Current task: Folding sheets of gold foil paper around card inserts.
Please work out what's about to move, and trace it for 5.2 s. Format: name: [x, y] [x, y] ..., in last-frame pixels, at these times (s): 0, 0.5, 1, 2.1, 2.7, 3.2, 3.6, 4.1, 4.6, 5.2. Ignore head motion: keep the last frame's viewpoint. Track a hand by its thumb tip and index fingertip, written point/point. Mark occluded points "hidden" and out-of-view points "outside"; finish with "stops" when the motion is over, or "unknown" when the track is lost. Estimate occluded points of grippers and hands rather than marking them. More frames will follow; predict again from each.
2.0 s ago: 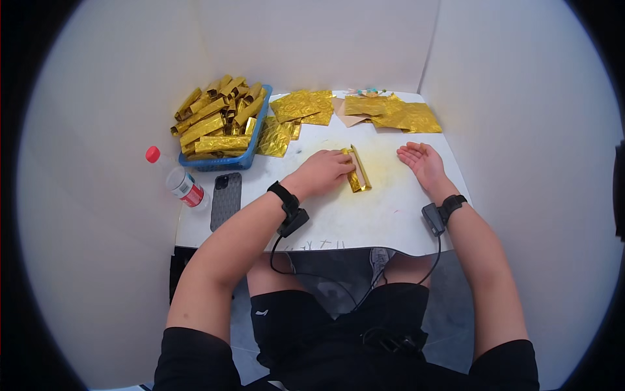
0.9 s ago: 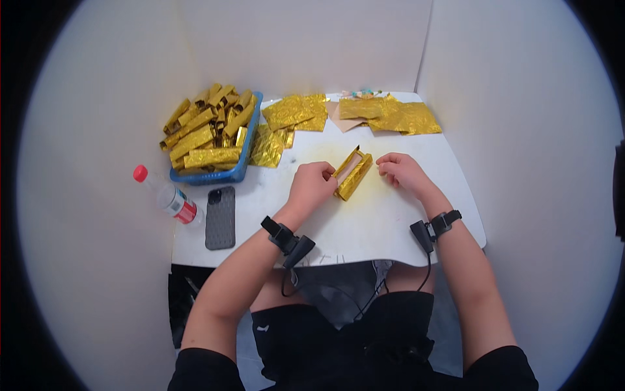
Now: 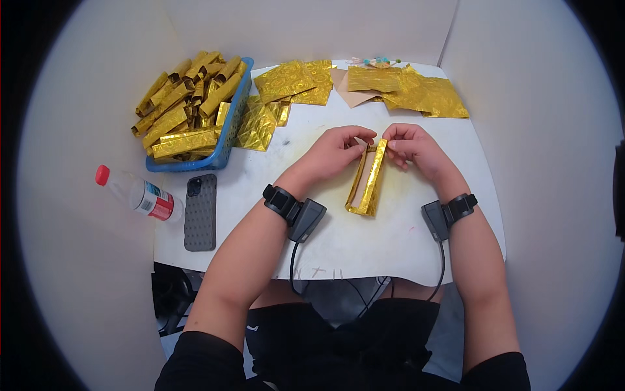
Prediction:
folded gold foil tube: [367, 178] [378, 181] [373, 188] [361, 119] [375, 129] [374, 195] [375, 195] [364, 198] [369, 200] [372, 199]
left hand: [362, 149]/[373, 140] [363, 145]/[371, 143] [372, 148]/[373, 147] [328, 116]/[321, 109] [311, 107]/[312, 102] [369, 152]/[366, 163] [366, 155]/[365, 166] [363, 155]/[362, 164] [365, 158]/[362, 167] [365, 160]/[359, 169]
right hand: [387, 145]/[384, 144] [394, 143]/[390, 144] [385, 155]/[382, 155] [411, 115]/[406, 119] [408, 119]/[404, 126] [376, 157]/[374, 166] stops

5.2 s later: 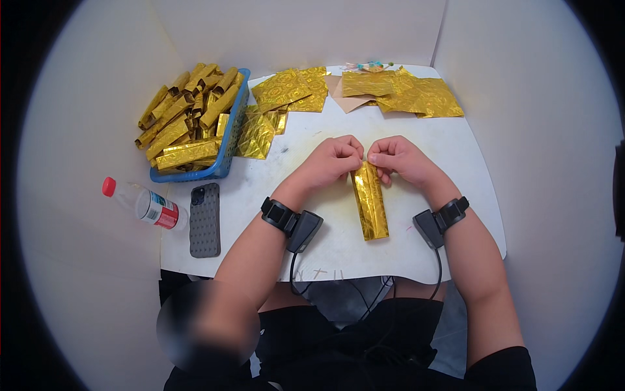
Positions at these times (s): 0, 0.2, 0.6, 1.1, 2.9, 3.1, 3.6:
folded gold foil tube: [369, 200] [371, 200] [367, 194] [364, 195] [357, 123] stops
left hand: [360, 163]/[355, 171] [363, 163]/[356, 171] [364, 154]/[360, 157] [368, 152]/[366, 162] [337, 124]/[340, 121] stops
right hand: [368, 158]/[370, 165] [367, 158]/[369, 165] [369, 150]/[370, 159] [369, 152]/[367, 160] [390, 124]/[386, 124] stops

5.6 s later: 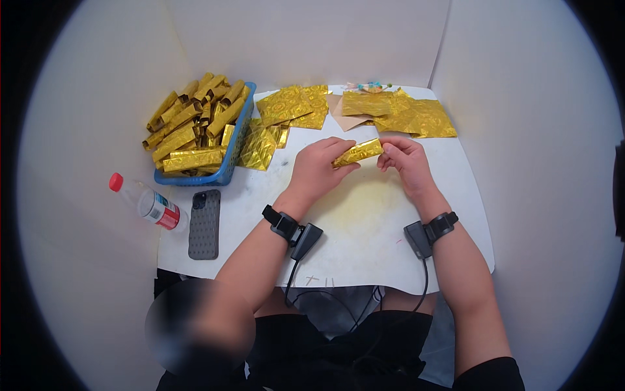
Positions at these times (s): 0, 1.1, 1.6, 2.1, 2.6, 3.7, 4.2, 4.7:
folded gold foil tube: [353, 154] [194, 75] [168, 99] stops
gold foil sheet with brown backing: [284, 106] [284, 106] [284, 106] [280, 97] [290, 68] [349, 161] [344, 148] [349, 148]
left hand: [354, 165]/[353, 144] [200, 82]/[185, 81] [307, 105]/[296, 92] [293, 114]/[286, 114] [280, 61]/[283, 69] [317, 149]/[322, 154] [307, 141]/[303, 134] [332, 178]/[332, 171]
right hand: [383, 146]/[377, 139] [386, 134]/[373, 142] [386, 135]/[376, 144] [381, 134]/[372, 146] [382, 134]/[374, 145] [389, 173]/[379, 160] [379, 169]/[372, 161] [375, 169]/[370, 161]

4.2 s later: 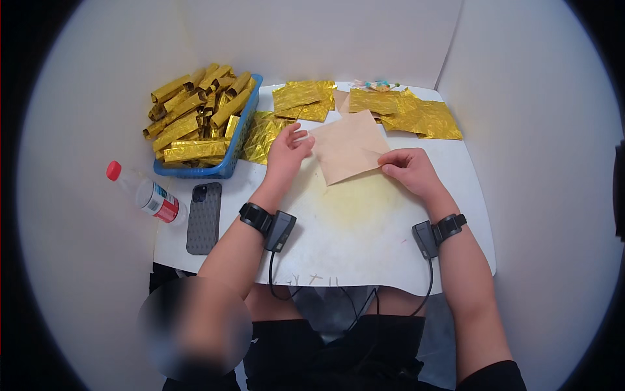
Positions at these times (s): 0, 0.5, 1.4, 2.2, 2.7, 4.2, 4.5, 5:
gold foil sheet with brown backing: [350, 147] [353, 146] [355, 146] [351, 147] [352, 184] [358, 195] stops
left hand: [313, 137]/[309, 131] [338, 177]/[338, 169] [338, 174]/[335, 170] [338, 166]/[332, 163] [366, 216]/[373, 191] [374, 219]/[381, 196] [372, 220]/[379, 187] unknown
right hand: [385, 170]/[379, 161] [381, 169]/[376, 161] [384, 172]/[385, 168] [382, 165]/[395, 168] [390, 169]/[389, 166] [388, 169]/[387, 167] [386, 170]/[385, 164] [387, 186]/[382, 158]

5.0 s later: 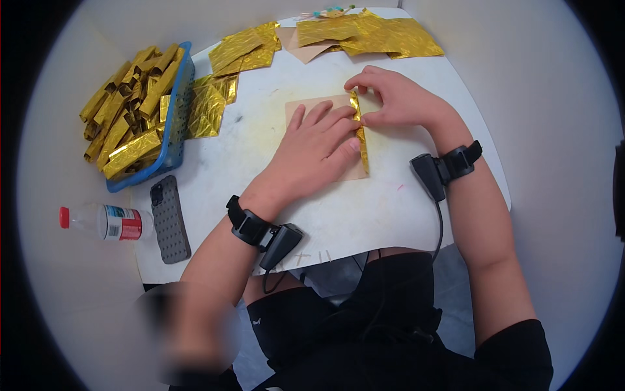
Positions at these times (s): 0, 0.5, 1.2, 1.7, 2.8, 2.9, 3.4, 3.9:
right hand: [364, 120]/[351, 89] [366, 128]/[349, 85] [366, 140]/[349, 89] [365, 140]/[350, 86] [373, 151]/[345, 79] [371, 138]/[351, 70] [366, 120]/[358, 72] [361, 108]/[356, 94]

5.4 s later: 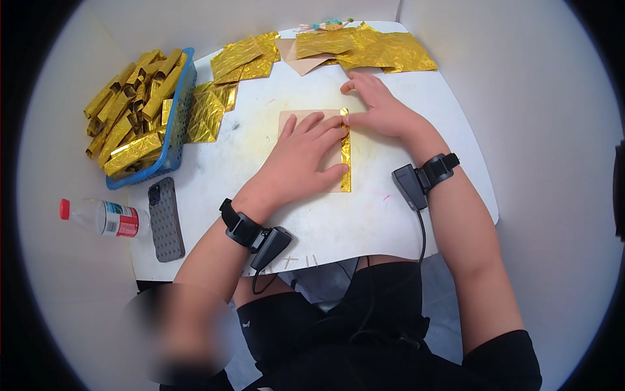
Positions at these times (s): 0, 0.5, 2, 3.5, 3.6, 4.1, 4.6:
gold foil sheet with brown backing: [314, 151] [319, 148] [310, 113] [338, 127] [338, 126] [333, 124] [319, 112]
left hand: [342, 168]/[345, 131] [344, 166]/[346, 130] [295, 136]/[284, 115] [312, 169]/[301, 105] [313, 167]/[298, 101] [284, 133]/[282, 101] [313, 150]/[314, 138]
right hand: [347, 117]/[345, 93] [350, 103]/[348, 76] [331, 138]/[325, 133] [334, 129]/[321, 127] [332, 117]/[322, 110] [339, 119]/[330, 99] [350, 141]/[339, 124]

